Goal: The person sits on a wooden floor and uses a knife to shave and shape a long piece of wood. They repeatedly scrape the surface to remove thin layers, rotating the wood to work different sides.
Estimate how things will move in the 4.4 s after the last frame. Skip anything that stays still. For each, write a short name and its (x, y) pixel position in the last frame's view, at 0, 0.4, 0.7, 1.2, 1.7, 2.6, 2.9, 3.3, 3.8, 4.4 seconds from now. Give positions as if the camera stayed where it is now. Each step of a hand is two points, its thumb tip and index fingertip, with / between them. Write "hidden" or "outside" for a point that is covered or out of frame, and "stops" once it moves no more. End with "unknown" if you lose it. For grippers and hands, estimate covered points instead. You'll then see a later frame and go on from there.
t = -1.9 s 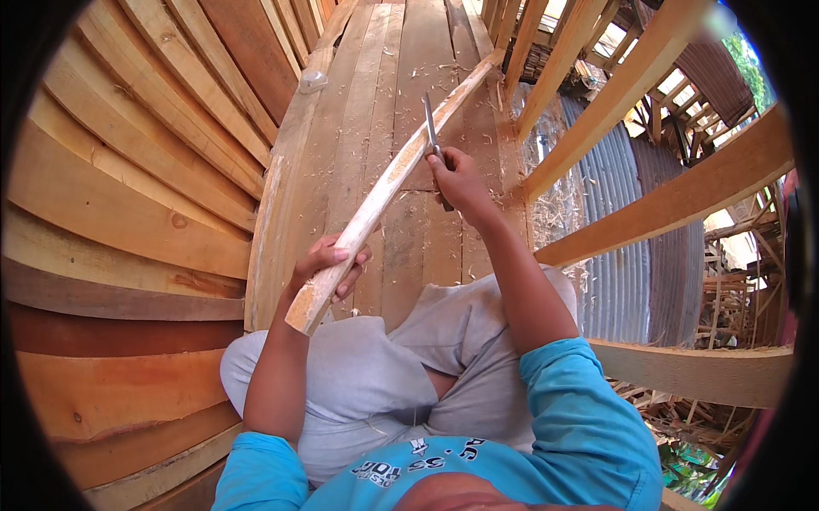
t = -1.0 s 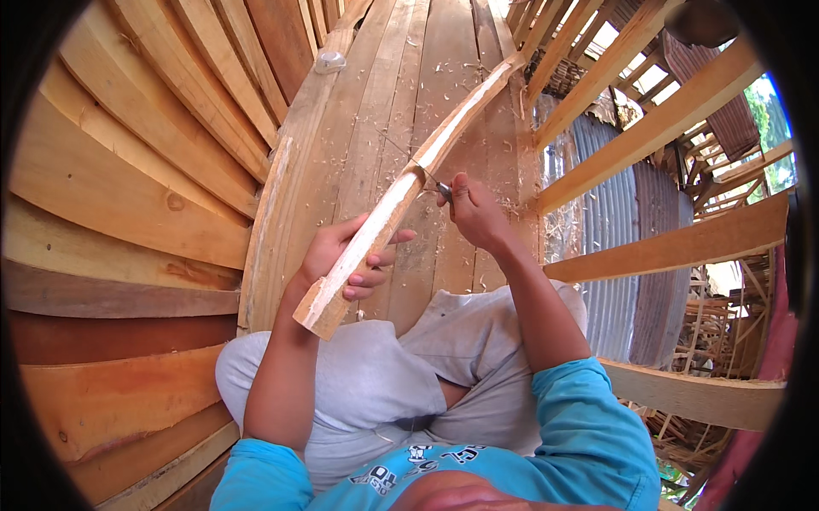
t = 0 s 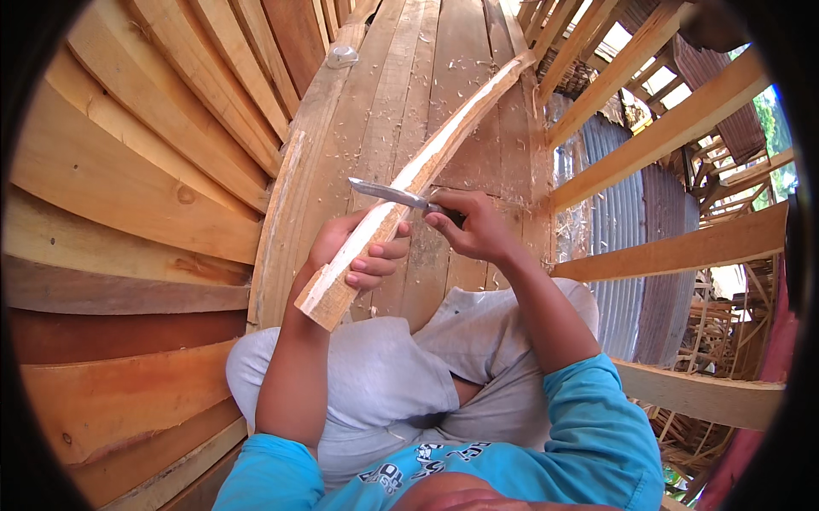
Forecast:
long pale wooden stick: (417, 175) (430, 190) (425, 197) (428, 184) (439, 185) (444, 190) (444, 192) (451, 193) (445, 197) (429, 201)
knife with dark handle: (412, 201) (437, 192) (440, 193) (429, 186) (456, 165) (451, 166) (466, 161) (473, 157) (466, 159) (428, 183)
left hand: (380, 208)/(400, 231) (393, 212)/(419, 244) (394, 213)/(419, 241) (392, 213)/(415, 241) (400, 226)/(418, 242) (405, 238)/(422, 257) (402, 236)/(422, 259) (403, 232)/(426, 256) (398, 238)/(423, 268) (392, 244)/(412, 263)
right hand: (440, 201)/(445, 219) (462, 183)/(461, 214) (468, 181)/(469, 207) (462, 178)/(462, 203) (478, 162)/(477, 188) (478, 167)/(478, 191) (486, 158)/(486, 184) (494, 154)/(491, 178) (496, 155)/(495, 179) (475, 165)/(477, 191)

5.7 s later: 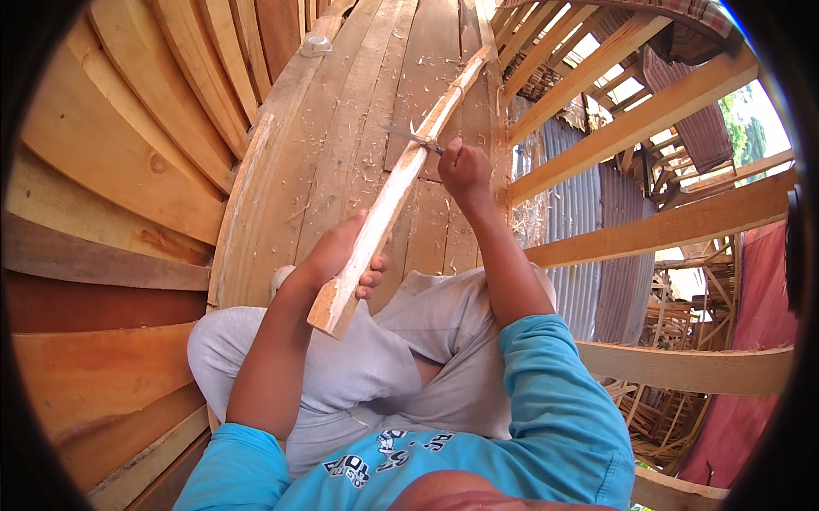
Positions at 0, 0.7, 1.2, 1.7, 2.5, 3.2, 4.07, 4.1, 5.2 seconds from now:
long pale wooden stick: (403, 175) (393, 179) (404, 173) (414, 194) (409, 206) (411, 210) (413, 209) (413, 209) (417, 202)
knife with dark handle: (431, 146) (413, 163) (445, 126) (451, 150) (442, 158) (441, 159) (440, 157) (441, 157) (444, 151)
left hand: (358, 209)/(381, 243) (354, 220)/(377, 256) (360, 217)/(378, 248) (203, 464)/(193, 359) (268, 487)/(244, 457) (273, 476)/(241, 451) (276, 473)/(241, 456) (277, 474)/(243, 457) (270, 465)/(239, 447)
right hand: (447, 143)/(444, 169) (443, 145)/(441, 167) (452, 130)/(434, 167) (421, 157)/(427, 178) (421, 157)/(428, 183) (420, 162)/(429, 188) (421, 162)/(428, 188) (421, 162)/(428, 187) (424, 165)/(425, 178)

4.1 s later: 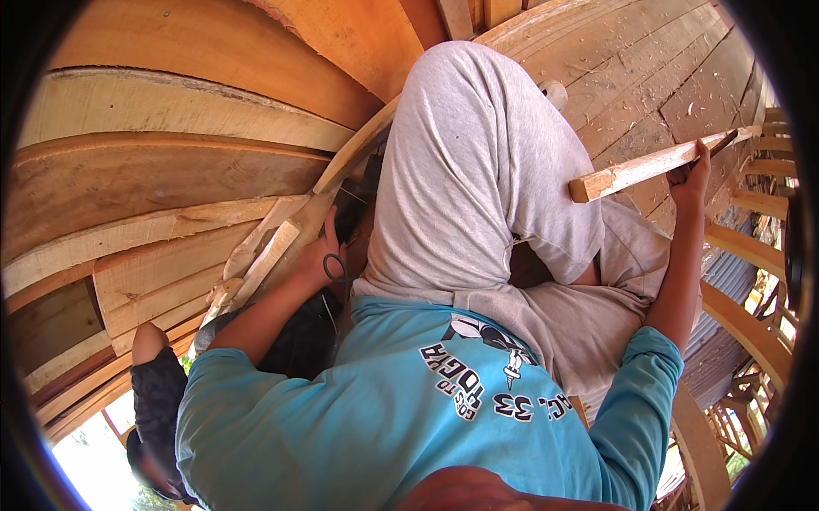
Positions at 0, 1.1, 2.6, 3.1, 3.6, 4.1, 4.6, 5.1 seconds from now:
long pale wooden stick: (671, 158) (670, 158) (673, 161) (675, 161) (672, 152) (697, 163) (716, 151) (730, 120)
knife with dark handle: (717, 148) (716, 148) (715, 151) (716, 151) (717, 152) (729, 171) (720, 152) (725, 138)
left hand: (341, 248)/(328, 208) (346, 234)/(336, 195) (350, 238)/(347, 200) (344, 228)/(340, 189) (396, 103)/(401, 42) (674, 130)/(657, 165) (670, 152)/(664, 180) (666, 90)/(678, 130)
right hand: (701, 136)/(694, 156) (696, 140)/(689, 149) (700, 138)/(692, 152) (699, 140)/(689, 144) (704, 139)/(699, 159) (722, 159)/(704, 160) (716, 151)/(698, 156) (719, 155)/(713, 152)

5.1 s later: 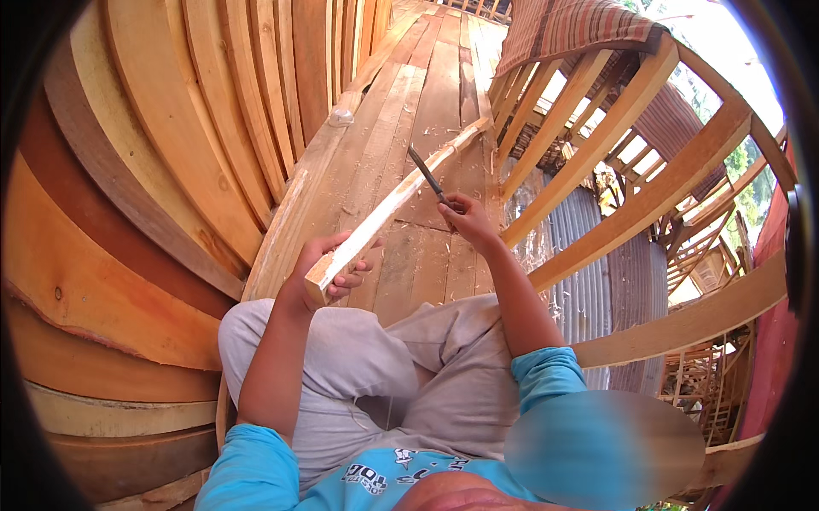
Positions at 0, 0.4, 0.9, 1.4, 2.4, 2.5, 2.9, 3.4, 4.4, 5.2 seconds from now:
long pale wooden stick: (404, 189) (398, 201) (396, 208) (400, 213) (393, 208) (392, 208) (395, 210) (404, 207) (405, 206) (410, 221)
knife with dark handle: (435, 187) (398, 209) (384, 220) (381, 260) (416, 199) (393, 219) (386, 244) (409, 209) (387, 218) (463, 194)
left hand: (347, 232)/(379, 243) (345, 242)/(374, 255) (345, 244)/(374, 261) (355, 251)/(378, 270) (347, 251)/(373, 265) (346, 250)/(371, 263) (350, 249)/(378, 263) (362, 252)/(385, 260) (364, 248)/(388, 259) (382, 256)/(403, 271)
right hand: (440, 204)/(437, 206) (413, 221)/(414, 221) (400, 230)/(408, 245) (405, 240)/(413, 263) (438, 198)/(439, 222) (414, 210)/(419, 235) (406, 231)/(414, 251) (435, 199)/(437, 214) (424, 204)/(428, 218) (474, 184)/(462, 208)

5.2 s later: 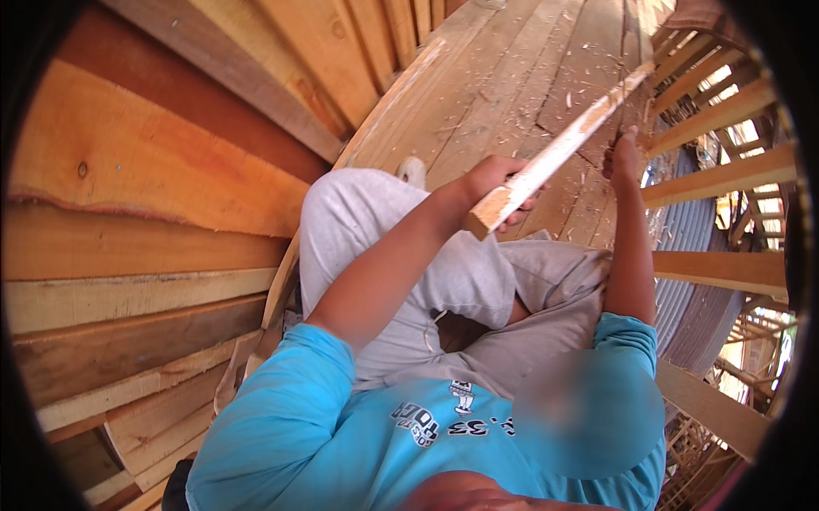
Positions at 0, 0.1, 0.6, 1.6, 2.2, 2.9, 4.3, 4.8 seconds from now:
long pale wooden stick: (573, 137) (571, 153) (570, 145) (590, 131) (577, 163) stops
knife with dark handle: (621, 132) (620, 133) hidden hidden (607, 124) (601, 126) stops
left hand: (528, 162)/(546, 189) (540, 170)/(553, 195) (551, 171)/(570, 182) (537, 201)/(544, 207) (296, 336)/(290, 301) (300, 361)/(288, 335) (298, 351)/(298, 325) (297, 349)/(295, 326)
right hand: (635, 127)/(615, 145) (632, 126)/(613, 145) (625, 124)/(611, 118) (613, 129)/(604, 131) (592, 124)/(596, 146) (589, 128)/(596, 150) stops

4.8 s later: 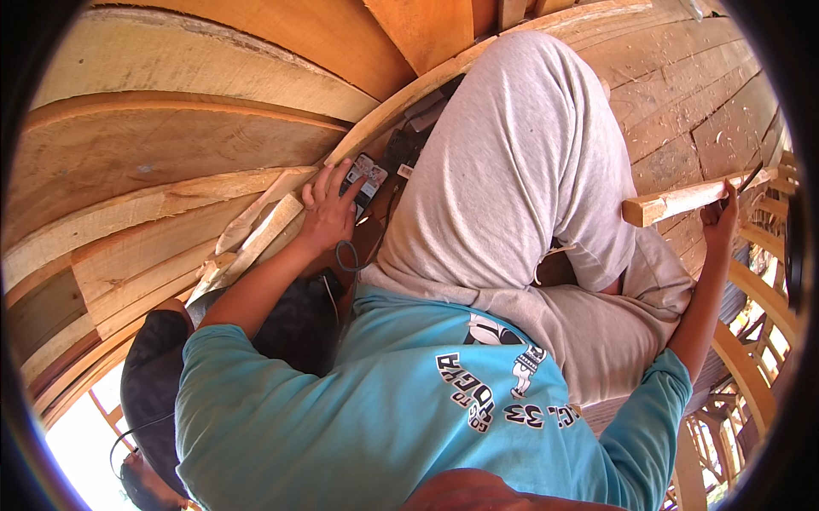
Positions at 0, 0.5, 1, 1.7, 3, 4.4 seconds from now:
long pale wooden stick: (704, 193) (705, 196) (725, 182) (745, 167) (735, 166) (743, 176)
knife with dark handle: (740, 189) (748, 195) (752, 191) (717, 162) (742, 168) (744, 172)
left hand: (349, 205)/(360, 178) (414, 143)/(440, 112) (725, 138)/(713, 142) (713, 147)/(708, 176) (695, 139)/(691, 174) (695, 149)/(688, 175)
right hand: (728, 178)/(725, 202) (735, 183)/(731, 208) (741, 181)/(734, 203) (735, 181)/(715, 199) (744, 190)/(732, 186) (746, 173)/(735, 194)

